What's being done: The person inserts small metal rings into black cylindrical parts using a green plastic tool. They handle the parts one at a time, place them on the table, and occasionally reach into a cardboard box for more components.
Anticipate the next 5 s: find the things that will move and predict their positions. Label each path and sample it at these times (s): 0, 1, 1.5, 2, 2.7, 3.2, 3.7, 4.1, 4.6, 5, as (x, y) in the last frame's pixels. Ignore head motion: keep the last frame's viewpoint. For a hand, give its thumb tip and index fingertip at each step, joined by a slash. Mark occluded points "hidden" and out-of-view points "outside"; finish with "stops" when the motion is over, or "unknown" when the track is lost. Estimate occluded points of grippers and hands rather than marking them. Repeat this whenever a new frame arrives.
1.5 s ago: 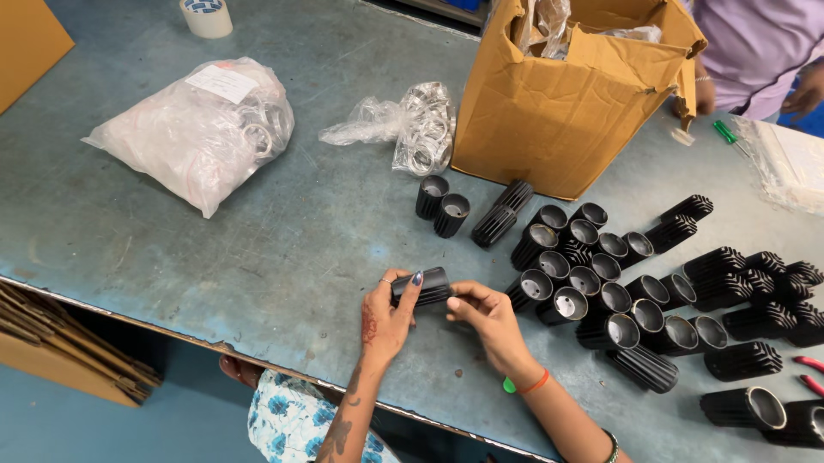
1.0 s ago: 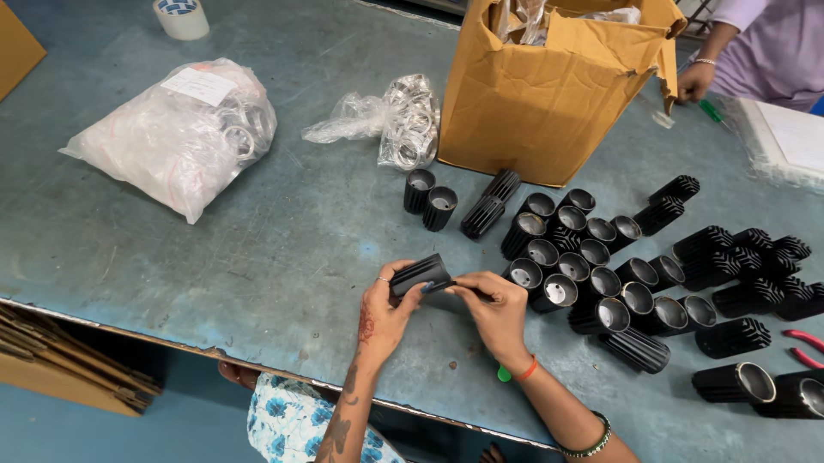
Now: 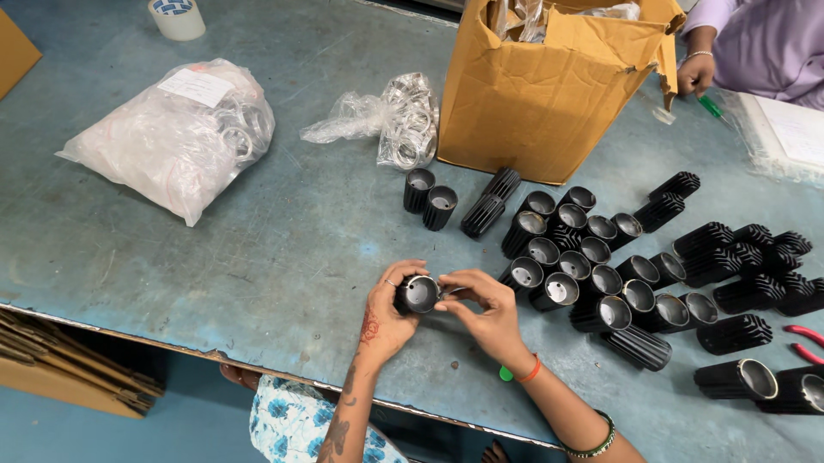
black ribbed cylindrical part: (416, 295) (415, 305) (424, 299) (403, 297) (402, 297) (414, 297) (387, 303) (376, 304) (376, 314) (376, 315)
thin dark rim strip: (452, 292) (453, 301) (453, 306) (445, 297) (435, 285) (438, 276) (418, 277) (411, 281) (412, 292) (413, 292)
left hand: (422, 306)/(423, 273) (427, 305)/(417, 283) (433, 305)/(412, 277) (404, 310)/(396, 276) (398, 309)/(402, 269) (401, 318)/(410, 272) (392, 321)/(382, 282) (386, 318)/(367, 281) (388, 333)/(368, 293) (389, 337)/(370, 295)
right hand: (442, 303)/(441, 279) (443, 319)/(435, 309) (454, 306)/(458, 298) (438, 306)/(450, 255) (423, 286)/(418, 274) (444, 279)/(441, 268) (427, 282)/(425, 270) (423, 286)/(422, 275) (424, 297)/(423, 285) (424, 298)/(422, 287)

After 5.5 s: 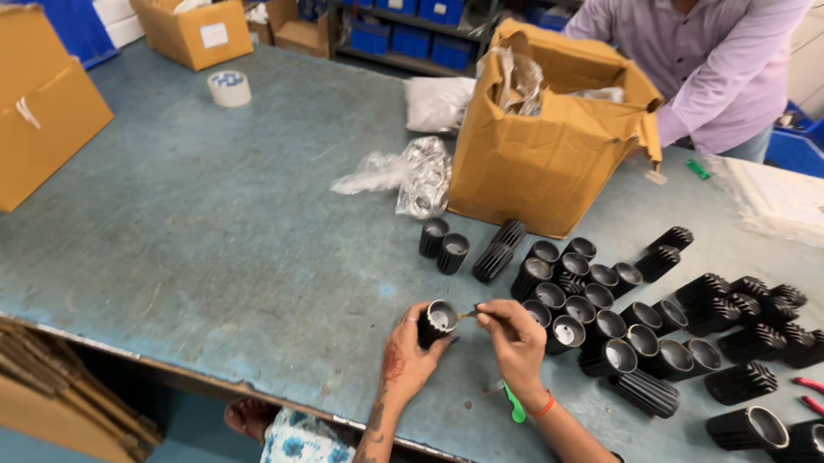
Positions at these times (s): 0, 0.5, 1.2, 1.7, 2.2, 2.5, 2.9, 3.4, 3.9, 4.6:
black ribbed cylindrical part: (436, 323) (378, 293) (376, 282) (379, 285) (379, 299) (379, 300) (377, 299) (360, 337) (389, 364) (421, 328)
thin dark rim strip: (470, 313) (422, 269) hidden hidden hidden hidden hidden hidden hidden hidden
left hand: (450, 336)/(430, 305) (400, 302)/(373, 284) (395, 292)/(371, 269) (398, 294)/(377, 272) (398, 308)/(376, 285) (400, 308)/(376, 285) (399, 308)/(374, 284) (363, 330)/(365, 305) (366, 336)/(406, 335) (425, 317)/(431, 293)
right hand: (483, 316)/(482, 307) (438, 266)/(436, 258) (568, 30)/outside (566, 59)/(554, 50) (583, 60)/(576, 47) (574, 62)/(580, 59) (531, 93)/(551, 72) (595, 124)/(585, 83) (415, 371)/(407, 347) (448, 330)/(445, 318)

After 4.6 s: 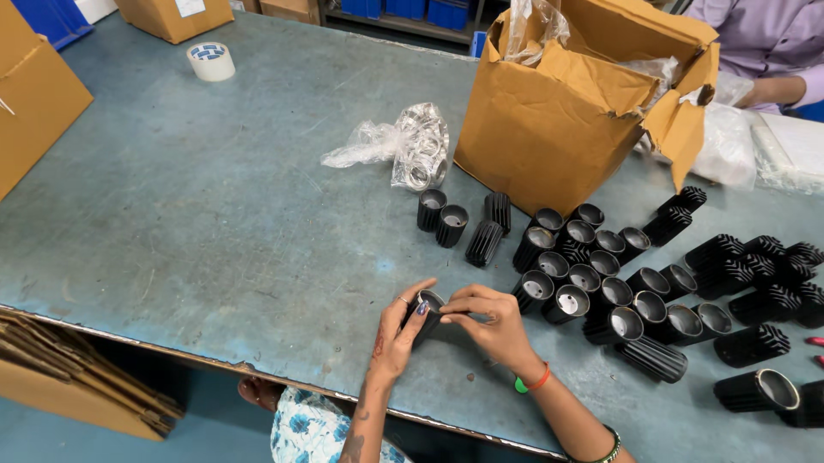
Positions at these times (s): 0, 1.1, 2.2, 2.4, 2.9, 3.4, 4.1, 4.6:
black ribbed cylindrical part: (422, 316) (400, 306) (385, 301) (388, 299) (389, 308) (383, 322) (413, 338) (420, 299)
left hand: (426, 306)/(432, 280) (409, 312)/(388, 266) (374, 282)/(376, 260) (376, 280)/(376, 257) (381, 299)/(371, 270) (380, 321)/(363, 282) (411, 362)/(403, 318) (419, 319)/(402, 283)
right hand: (449, 318)/(446, 306) (490, 250)/(481, 237) (563, 53)/(578, 54) (567, 57)/(576, 51) (544, 74)/(566, 5) (582, 65)/(616, 1) (449, 295)/(444, 282) (441, 313)/(445, 268)

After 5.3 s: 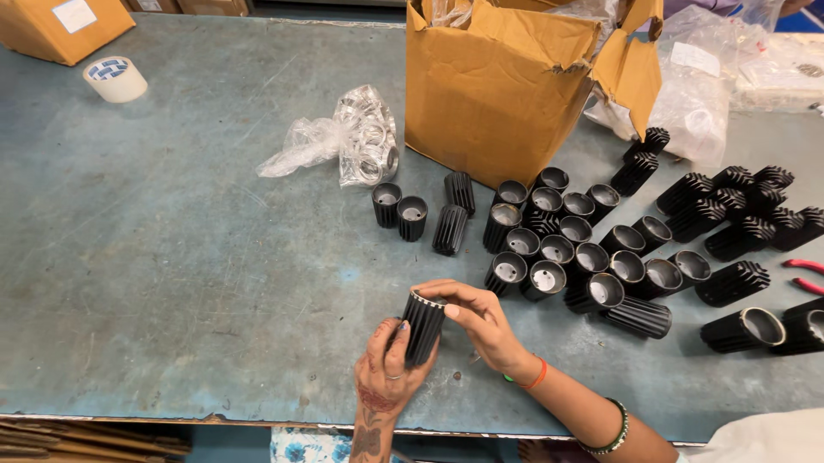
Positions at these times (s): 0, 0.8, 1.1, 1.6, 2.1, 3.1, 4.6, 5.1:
black ribbed cylindrical part: (420, 327) (429, 330) (430, 329) (414, 313) (394, 311) hidden (771, 272) (771, 272)
left hand: (433, 337)/(402, 326) (419, 342)/(427, 331) (422, 341)/(429, 331) unknown
right hand: (449, 309)/(421, 297) (452, 315)/(429, 314) (460, 317)/(437, 316) outside outside outside (492, 385)/(489, 372) (509, 276)/(509, 268)

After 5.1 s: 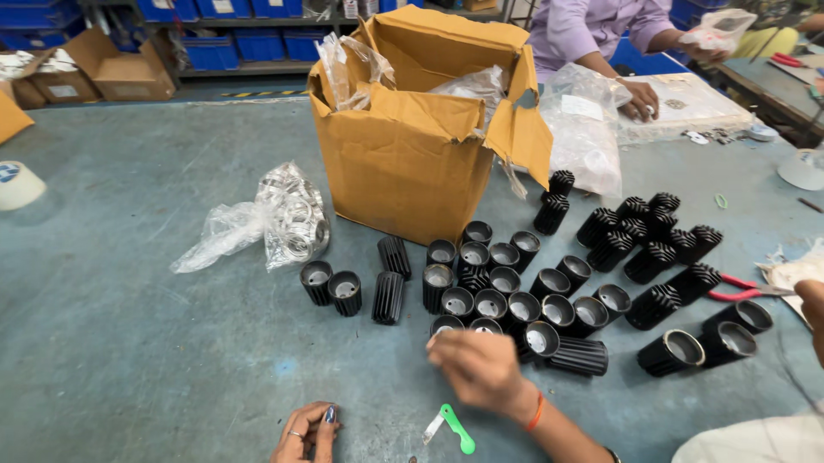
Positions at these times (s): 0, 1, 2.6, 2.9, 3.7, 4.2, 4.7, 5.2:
black ribbed cylindrical part: (485, 331) (487, 334) hidden hidden (354, 402) (370, 415) (370, 395) (360, 408)
thin dark rim strip: hidden hidden hidden hidden (343, 398) (363, 397) (392, 383) (360, 392)
left hand: (326, 412)/(329, 409) (460, 388)/(420, 334) unknown
right hand: (442, 355)/(440, 349) (485, 380)/(499, 369) outside (613, 379)/(607, 363) (355, 431)/(354, 398) (357, 451)/(356, 437) (373, 425)/(372, 414) (366, 440)/(358, 408)

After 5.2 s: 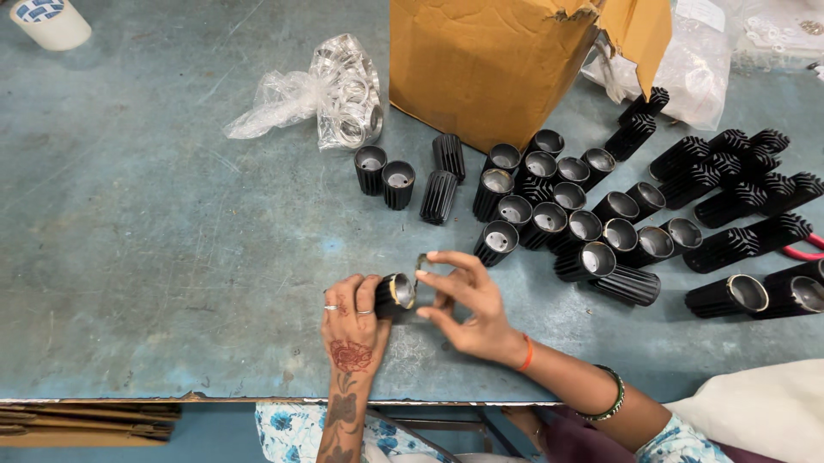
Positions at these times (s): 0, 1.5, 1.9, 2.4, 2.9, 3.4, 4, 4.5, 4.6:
thin dark rim strip: (420, 268) (458, 263) (433, 270) (447, 284) (461, 286) (454, 267) (455, 282) (473, 285) (475, 287)
left hand: (384, 307)/(376, 276) (389, 307)/(387, 272) (381, 304)/(393, 271) (388, 306)/(412, 277) (394, 315)/(407, 279) (395, 309)/(382, 278) (391, 309)/(395, 279) stops
right hand: (420, 312)/(418, 281) (433, 299)/(430, 290) (430, 308)/(422, 299) (430, 325)/(416, 320) (437, 324)/(427, 314) (437, 323)/(432, 302) (418, 332)/(417, 321) (425, 325)/(424, 314) (425, 323)/(425, 313)

